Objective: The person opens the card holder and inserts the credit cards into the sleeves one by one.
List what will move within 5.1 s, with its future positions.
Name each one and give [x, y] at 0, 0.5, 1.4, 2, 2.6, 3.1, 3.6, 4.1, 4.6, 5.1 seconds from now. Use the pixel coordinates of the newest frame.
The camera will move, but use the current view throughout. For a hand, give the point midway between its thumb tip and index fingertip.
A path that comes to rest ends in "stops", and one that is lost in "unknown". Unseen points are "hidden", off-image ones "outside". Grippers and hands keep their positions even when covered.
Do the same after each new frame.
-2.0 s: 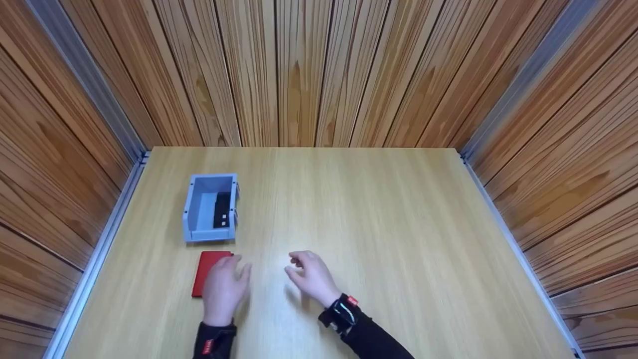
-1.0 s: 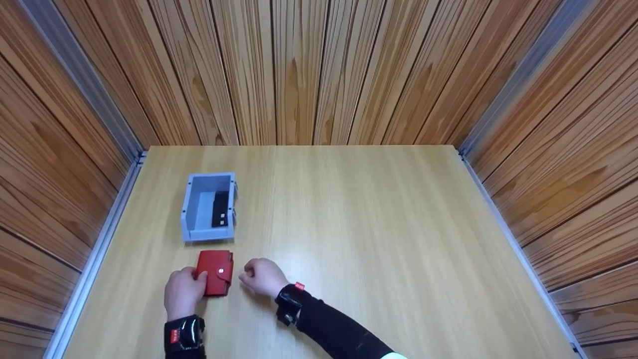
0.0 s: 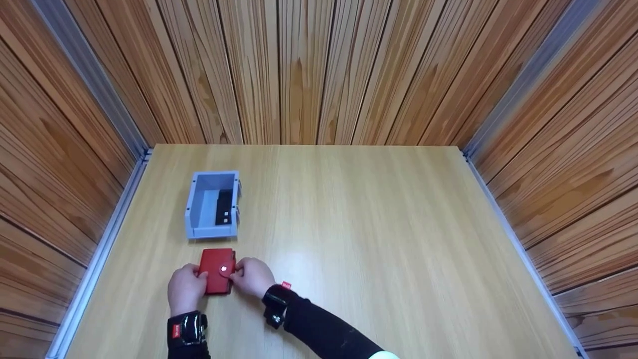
red card holder: [217, 271] [220, 272] [235, 270] [266, 263] [297, 254] [314, 249] [319, 246] stops
left hand: [207, 273] [209, 275] [226, 273] [257, 267] [290, 258] [307, 253] [312, 250] stops
right hand: [239, 275] [242, 273] [257, 270] [287, 262] [318, 255] [334, 250] [339, 247] stops

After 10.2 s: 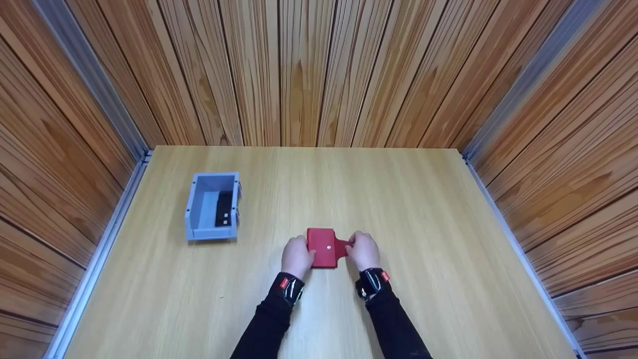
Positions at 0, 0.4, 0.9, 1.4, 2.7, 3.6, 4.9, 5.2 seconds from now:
red card holder: [322, 247] [322, 247] [323, 244] [323, 245] [322, 245] [316, 247] [309, 249] [309, 248]
left hand: [316, 250] [316, 245] [336, 251] [337, 255] [323, 247] [300, 241] [284, 250] [283, 248]

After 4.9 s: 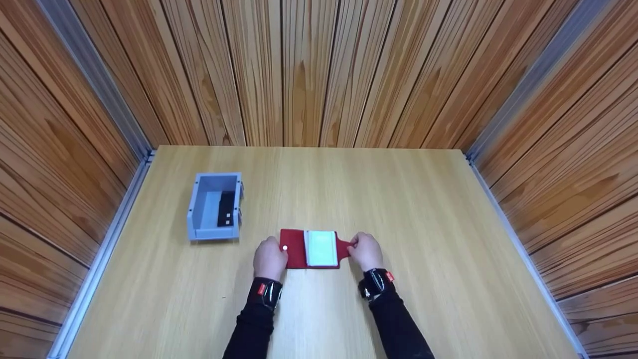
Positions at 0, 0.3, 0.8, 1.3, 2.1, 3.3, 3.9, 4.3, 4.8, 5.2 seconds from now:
right hand: [356, 248] [356, 249] [354, 246] [345, 238] [311, 249] [305, 257] [305, 257] [305, 256] [314, 243] [331, 236]

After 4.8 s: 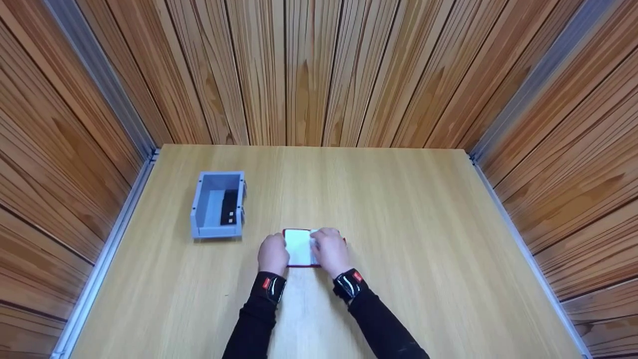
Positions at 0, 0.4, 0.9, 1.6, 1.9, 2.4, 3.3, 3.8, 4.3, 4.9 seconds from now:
right hand: [317, 242] [334, 235] [335, 240] [334, 240] [330, 243] [324, 245] [309, 247] stops

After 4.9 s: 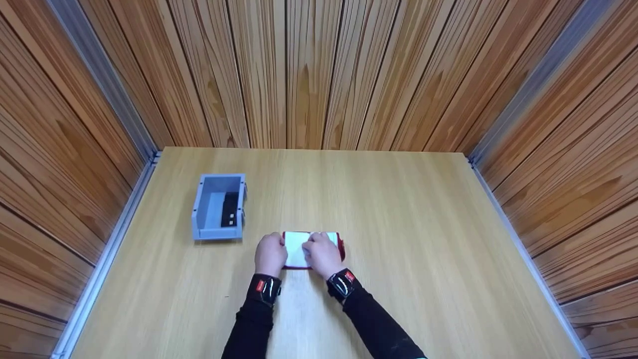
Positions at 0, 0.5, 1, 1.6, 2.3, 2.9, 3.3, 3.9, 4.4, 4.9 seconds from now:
black credit card: [229, 209] [229, 209] [229, 209] [229, 209] [229, 209] [231, 202] [231, 201] [231, 202] [231, 201] [229, 196]
left hand: [287, 247] [258, 220] [229, 203] [233, 207] [237, 211] [238, 211] [237, 213] [233, 206] [232, 203] [227, 196]

